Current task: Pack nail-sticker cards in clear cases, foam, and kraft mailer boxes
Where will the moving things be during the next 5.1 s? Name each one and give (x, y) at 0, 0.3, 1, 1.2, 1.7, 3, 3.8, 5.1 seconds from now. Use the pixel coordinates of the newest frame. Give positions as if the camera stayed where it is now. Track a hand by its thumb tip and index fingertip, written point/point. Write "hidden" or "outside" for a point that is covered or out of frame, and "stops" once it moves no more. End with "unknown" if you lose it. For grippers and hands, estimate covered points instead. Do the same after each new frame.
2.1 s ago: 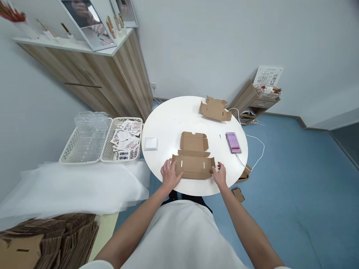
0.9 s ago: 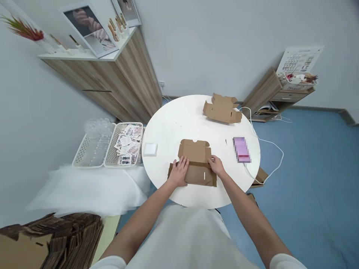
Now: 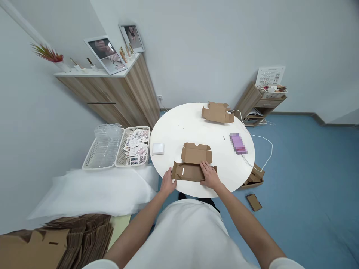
kraft mailer box: (194, 164) (193, 166) (191, 168) (190, 168) (195, 167) (204, 159) (206, 160) (208, 155)
left hand: (175, 179)/(171, 167) (175, 176)/(175, 170) (178, 173)/(177, 171) (177, 173)/(177, 170) (184, 174)/(183, 168) (202, 181)/(194, 159) (203, 182)/(195, 160) (198, 170)/(195, 167)
right hand: (201, 183)/(200, 163) (199, 186)/(197, 166) (196, 190)/(194, 167) (197, 192)/(194, 168) (203, 187)/(200, 165) (216, 168)/(216, 161) (217, 169)/(219, 168) (221, 164)/(219, 164)

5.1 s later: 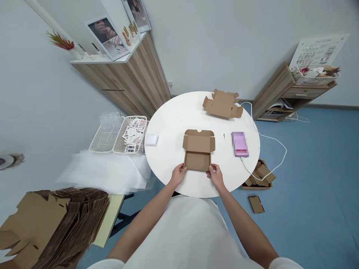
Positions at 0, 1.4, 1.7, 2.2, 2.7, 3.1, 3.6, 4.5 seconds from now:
kraft mailer box: (198, 154) (197, 149) (197, 149) (197, 149) (197, 149) (197, 149) (197, 149) (196, 146)
white foam-wrapped packet: (151, 140) (156, 150) (159, 153) (191, 158) (197, 160) (197, 160) (195, 155) (195, 155)
left hand: (185, 168)/(185, 164) (154, 154)/(155, 151) (157, 158)/(158, 155) (187, 164)/(188, 159) (197, 168)/(194, 161) (197, 168)/(196, 166) (189, 159)/(188, 152) (175, 137)/(187, 141)
right hand: (210, 166)/(210, 165) (162, 153)/(165, 152) (165, 157)/(168, 156) (197, 164)/(200, 163) (204, 166)/(201, 163) (203, 165)/(201, 166) (211, 158)/(211, 149) (212, 139)/(208, 140)

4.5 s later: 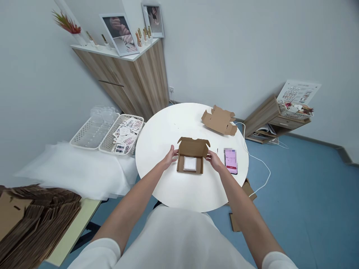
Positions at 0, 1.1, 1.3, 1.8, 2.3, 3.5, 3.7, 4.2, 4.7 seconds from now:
kraft mailer box: (191, 157) (186, 178) (185, 179) (180, 183) (180, 175) (178, 180) stops
left hand: (172, 146)/(183, 151) (175, 179)/(172, 170) (172, 182)/(172, 173) (171, 187)/(173, 172) (169, 170)/(171, 163) (167, 176)/(170, 169) (165, 180)/(169, 172) (169, 183)/(166, 173) (171, 182)/(172, 171)
right hand: (208, 153)/(204, 153) (197, 186)/(200, 177) (195, 192)/(200, 181) (192, 192)/(196, 181) (195, 179)/(194, 173) (191, 187)/(193, 179) (191, 191)/(193, 183) (188, 194)/(197, 188) (188, 190)/(193, 184)

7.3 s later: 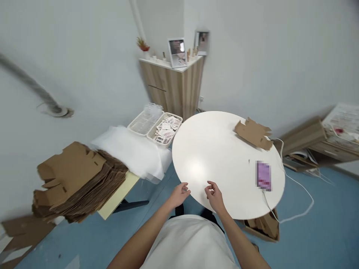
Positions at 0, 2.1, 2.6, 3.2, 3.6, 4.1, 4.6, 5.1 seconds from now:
pink nail-sticker card: hidden (166, 135) (163, 132) (167, 136) (185, 151) (212, 171) (214, 170) (209, 172)
left hand: (191, 190)/(189, 183) (166, 137)/(168, 134) (162, 135)/(164, 130) (164, 135)/(165, 134) (182, 152)/(181, 149) (208, 167)/(207, 169) (209, 169)/(207, 170) (203, 170)/(203, 170)
right hand: (207, 187)/(208, 182) (167, 138)/(170, 134) (164, 135)/(167, 132) (169, 140)/(171, 138) (191, 152)/(194, 149) (222, 172)/(222, 170) (217, 176)/(219, 174) (212, 175)/(213, 173)

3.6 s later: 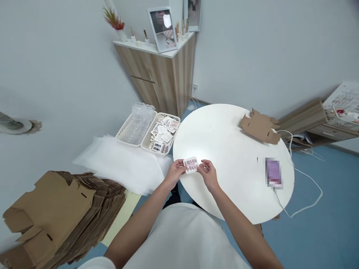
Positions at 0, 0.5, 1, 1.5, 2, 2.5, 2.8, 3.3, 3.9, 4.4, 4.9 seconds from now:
pink nail-sticker card: (191, 165) (224, 185) (226, 183) (221, 187) (224, 183) (225, 184) (220, 177) (193, 165) (188, 163) (186, 161) (187, 154)
left hand: (188, 167)/(186, 162) (222, 183)/(219, 182) (222, 185)/(219, 184) (215, 185)/(215, 184) (218, 188)/(217, 179) (220, 186)/(220, 175) (214, 183)/(215, 171) (189, 170)/(189, 160) (184, 170)/(183, 160) (183, 169)/(181, 156) (182, 161)/(181, 150)
right hand: (199, 168)/(202, 162) (237, 187)/(236, 182) (233, 193)/(233, 188) (228, 193)/(227, 187) (231, 189)/(231, 189) (230, 195)/(234, 181) (226, 189)/(227, 174) (198, 172)/(198, 161) (192, 171)/(196, 162) (187, 170)/(192, 160) (187, 163)/(192, 154)

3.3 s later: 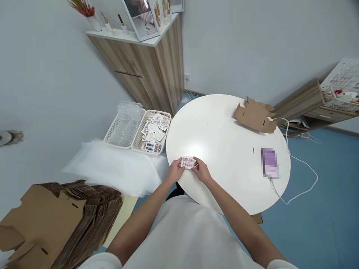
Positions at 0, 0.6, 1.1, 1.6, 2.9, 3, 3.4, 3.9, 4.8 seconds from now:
pink nail-sticker card: (188, 162) (182, 160) (180, 158) (180, 151) stops
left hand: (183, 167)/(183, 158) (179, 168)/(177, 157) (177, 167)/(175, 154) (176, 159)/(175, 147) (175, 161)/(173, 153) (172, 164)/(171, 158) (150, 163)/(148, 158) (130, 128)/(127, 122) (127, 121)/(126, 111)
right hand: (193, 169)/(193, 157) (187, 169)/(191, 158) (182, 167)/(186, 157) (181, 160)/(186, 151) (181, 164)/(186, 154) (182, 165)/(186, 155) (165, 162)/(164, 157) (141, 132)/(142, 128) (136, 127)/(134, 118)

